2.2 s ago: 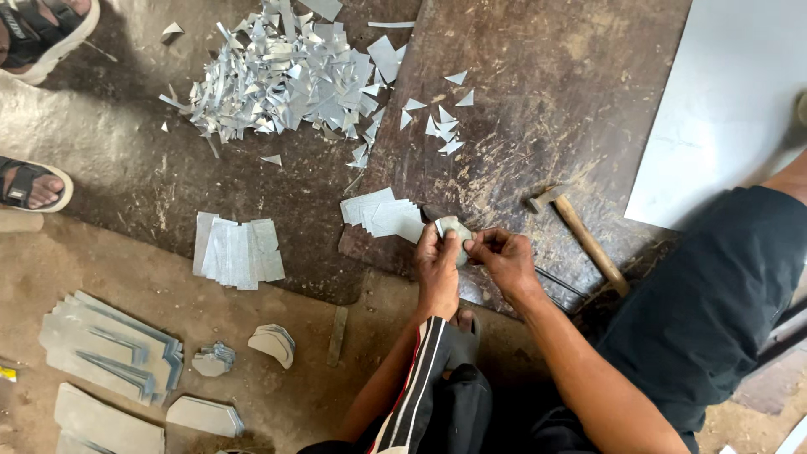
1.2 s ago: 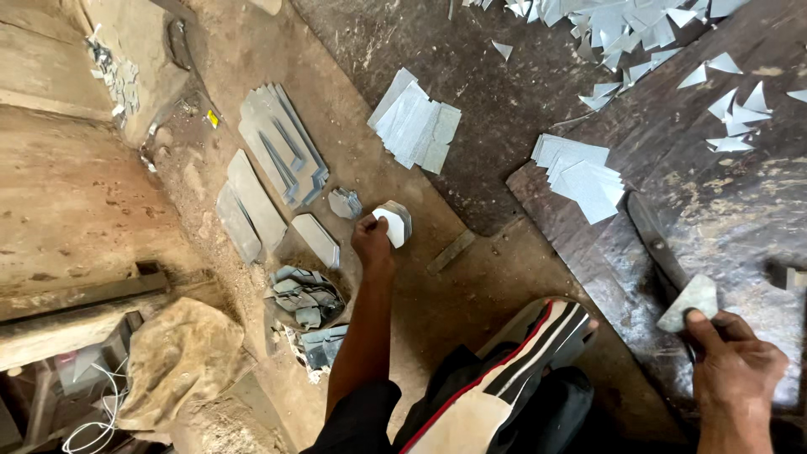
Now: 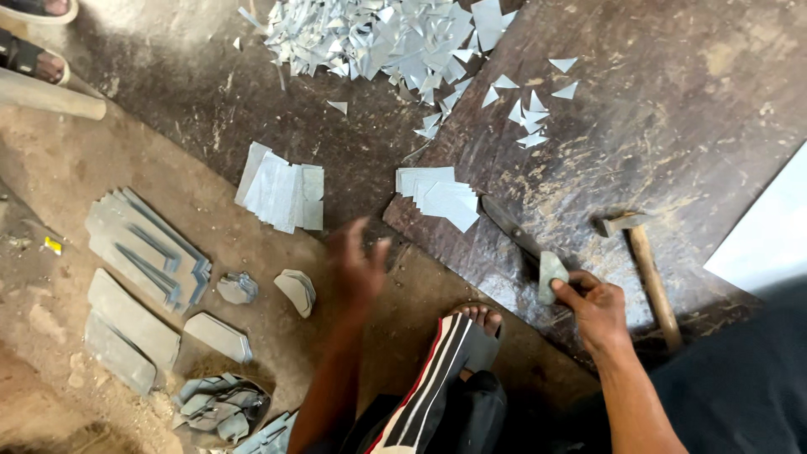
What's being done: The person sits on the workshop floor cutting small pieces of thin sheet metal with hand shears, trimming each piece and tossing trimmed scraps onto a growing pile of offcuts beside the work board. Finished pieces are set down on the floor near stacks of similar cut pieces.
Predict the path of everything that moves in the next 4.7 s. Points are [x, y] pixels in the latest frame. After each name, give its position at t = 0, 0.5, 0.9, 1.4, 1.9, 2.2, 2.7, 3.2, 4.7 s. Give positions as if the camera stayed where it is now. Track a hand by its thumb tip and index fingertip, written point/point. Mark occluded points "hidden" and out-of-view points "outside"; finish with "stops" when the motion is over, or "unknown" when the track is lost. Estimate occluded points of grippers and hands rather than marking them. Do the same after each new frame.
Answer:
gray-green metal template: [551, 276] [544, 274] [555, 263] [522, 267] [511, 269] [509, 271] [508, 273] [516, 262] [519, 298]
silver sheet metal blank: [454, 207] [454, 213] [465, 224] [521, 252] [510, 260] [512, 256] [506, 248] [515, 255] [520, 291]
left hand: [386, 240]/[365, 222] [444, 226]/[446, 201] [460, 236]/[459, 220] [522, 263]/[515, 240] [481, 256]/[486, 252] [483, 265]/[492, 255] [480, 256]/[487, 247] [486, 263]/[498, 252] [505, 313]/[513, 312]
right hand: [555, 285]/[558, 280] [547, 276]/[559, 273] [559, 267]/[563, 265] [528, 273]/[531, 270] [528, 287]/[538, 270] [510, 294]/[522, 292] [524, 281]/[535, 276] [529, 273]/[542, 257] [536, 313]/[536, 291]

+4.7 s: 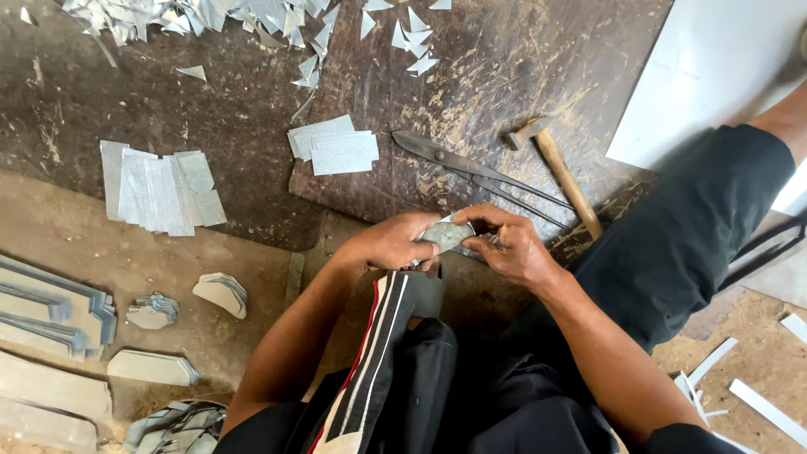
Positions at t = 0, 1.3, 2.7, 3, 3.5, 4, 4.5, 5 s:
gray-green metal template: [446, 235] [459, 208] [386, 178] [377, 163] [347, 118] [384, 62] [390, 78] [383, 83]
silver sheet metal blank: [446, 227] [464, 202] [386, 172] [375, 158] [344, 112] [381, 55] [387, 72] [380, 79]
long dark hand shears: [469, 168] [469, 168] [475, 177] [470, 185] [459, 174] [465, 146] [459, 146] [450, 144]
left hand: [437, 254]/[445, 250] [442, 228]/[440, 194] [382, 177]/[384, 168] [372, 162]/[370, 151] [342, 122]/[339, 111] [379, 63]/[372, 53] [386, 81]/[377, 71] [379, 86]/[376, 80]
right hand: [465, 245]/[460, 223] [484, 210]/[488, 208] [508, 218]/[523, 212] [503, 229]/[510, 222] [473, 239]/[479, 233] [469, 204]/[462, 190] [458, 198]/[451, 178] [451, 193]/[451, 196]

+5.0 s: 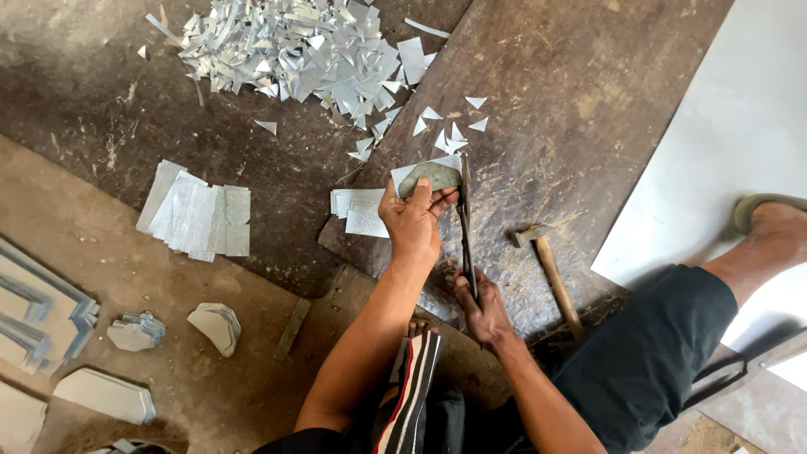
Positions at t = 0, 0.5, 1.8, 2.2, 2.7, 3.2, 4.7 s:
gray-green metal template: [429, 178] [421, 179] [399, 175] [403, 191] [364, 122] [441, 254] [425, 239]
silver sheet metal blank: [427, 174] [419, 174] [399, 170] [400, 185] [361, 116] [440, 242] [428, 232]
long dark hand shears: [467, 236] [461, 235] [437, 231] [440, 236] [411, 181] [471, 274] [460, 270]
left hand: [426, 179]/[423, 174] [417, 181]/[412, 172] [399, 171]/[403, 156] [400, 185]/[398, 156] [362, 120]/[367, 110] [443, 252]/[445, 235] [421, 233]/[426, 235]
right hand: [460, 278]/[458, 280] [458, 280]/[456, 275] [448, 276]/[447, 279] [447, 277]/[442, 269] [421, 227]/[435, 243] [470, 290]/[487, 278] [477, 316]/[490, 309]

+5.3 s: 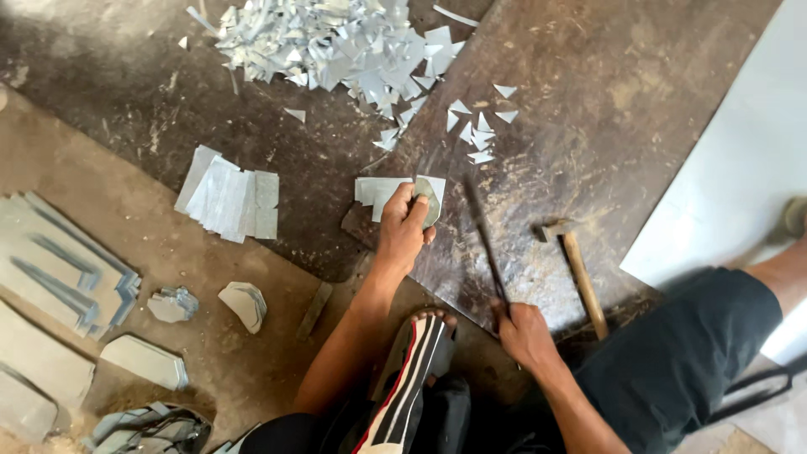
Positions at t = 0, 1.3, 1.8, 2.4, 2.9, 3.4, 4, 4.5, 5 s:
gray-green metal template: [426, 202] [466, 174] [464, 171] [460, 188] [452, 200] [439, 204] [434, 212] [395, 153] [369, 181]
silver sheet metal blank: [431, 197] [467, 168] [467, 167] [462, 185] [453, 198] [441, 202] [435, 210] [396, 151] [368, 177]
long dark hand shears: [487, 248] [490, 236] [485, 229] [481, 229] [474, 231] [470, 236] [467, 240] [438, 187] [473, 228]
left hand: [426, 198]/[431, 201] [462, 170]/[463, 168] [464, 171]/[465, 168] [460, 185]/[461, 185] [451, 196]/[450, 198] [439, 203]/[444, 195] [430, 209]/[435, 200] [391, 154]/[402, 148] [369, 172]/[378, 167]
right hand: [493, 302]/[500, 321] [486, 275]/[482, 260] [483, 264]/[486, 281] [480, 266]/[482, 277] [477, 268]/[475, 266] [473, 273]/[474, 275] [472, 279]/[468, 269] [448, 234]/[459, 242] [476, 265]/[498, 281]

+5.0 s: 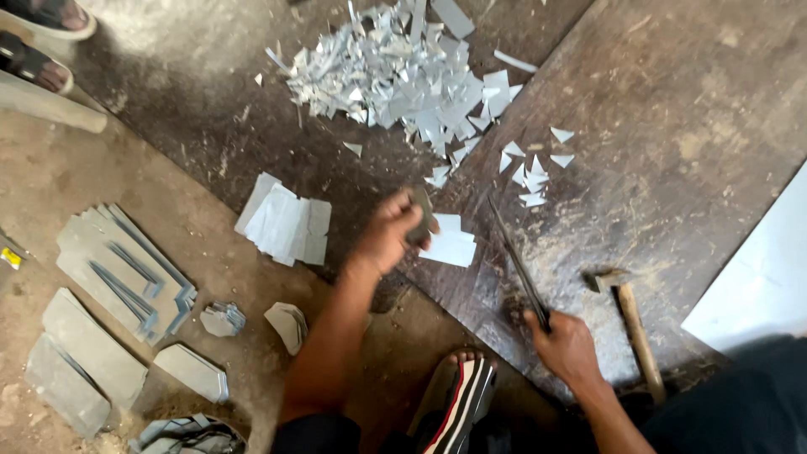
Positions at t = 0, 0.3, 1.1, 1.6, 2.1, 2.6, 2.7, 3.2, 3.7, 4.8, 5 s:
gray-green metal template: [420, 216] [489, 280] [522, 318] [519, 332] [524, 347] [525, 332] [531, 328] [541, 321] [528, 327] [560, 282] [564, 282]
silver sheet metal blank: [421, 214] [485, 276] [294, 326] stops
rectangular silver sheet metal blanks: [450, 248] [450, 248] [450, 248] [450, 248] [464, 251] [492, 293] [510, 302] [537, 313] [546, 319] [589, 282] [592, 282]
long dark hand shears: [520, 267] [521, 298] [540, 307] stops
left hand: [421, 208]/[429, 203] [490, 274]/[493, 264] [294, 305]/[285, 302] [313, 297]/[283, 285] [444, 258]/[450, 237] [479, 296]/[486, 284] [494, 303]/[503, 296] [511, 314]/[519, 302] [534, 322]/[541, 317] [539, 270]/[546, 263] [546, 272]/[549, 265]
right hand: [521, 307]/[543, 325] [517, 312]/[537, 291] [534, 326]/[540, 325] [530, 338]/[540, 346] [531, 349]/[534, 340] [536, 336]/[538, 327] [542, 331]/[545, 325] [548, 325]/[548, 319] [534, 327]/[533, 322] [540, 311]/[555, 321] [536, 304]/[551, 314]

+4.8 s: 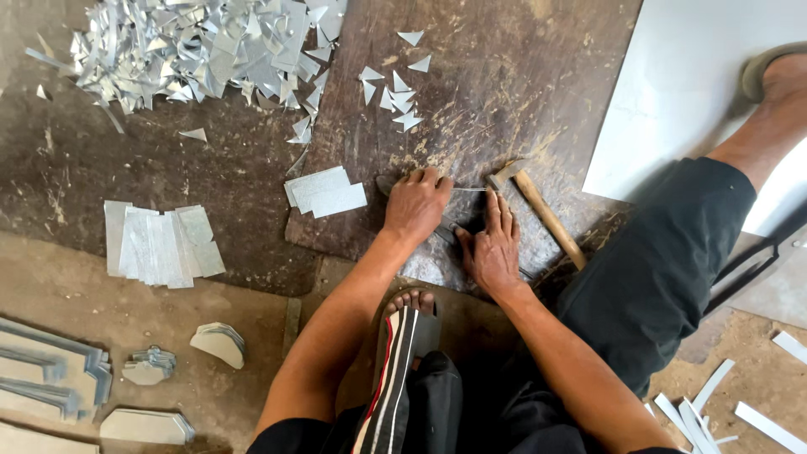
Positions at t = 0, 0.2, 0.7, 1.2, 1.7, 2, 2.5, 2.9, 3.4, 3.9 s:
gray-green metal template: [464, 193] [468, 192] [467, 191] [458, 244] [458, 246] [461, 250] [468, 227] [461, 224] [444, 223] [445, 227]
rectangular silver sheet metal blanks: [467, 189] [469, 188] [468, 185] [456, 237] [457, 241] [461, 245] [470, 221] [461, 218] [441, 216] [446, 219]
left hand: [441, 190]/[444, 180] [447, 189]/[448, 181] [440, 199]/[445, 183] [444, 255]/[446, 255] [443, 259]/[448, 258] [445, 260]/[448, 258] [450, 242]/[450, 217] [449, 233]/[438, 200] [433, 221]/[438, 215] [438, 225]/[442, 216]
right hand: [455, 229]/[474, 233] [448, 225]/[467, 227] [463, 226]/[477, 208] [481, 251]/[481, 232] [479, 256]/[479, 234] [480, 252]/[490, 249] [490, 230]/[486, 231] [483, 228]/[482, 233] [467, 237]/[476, 209] [470, 234]/[476, 217]

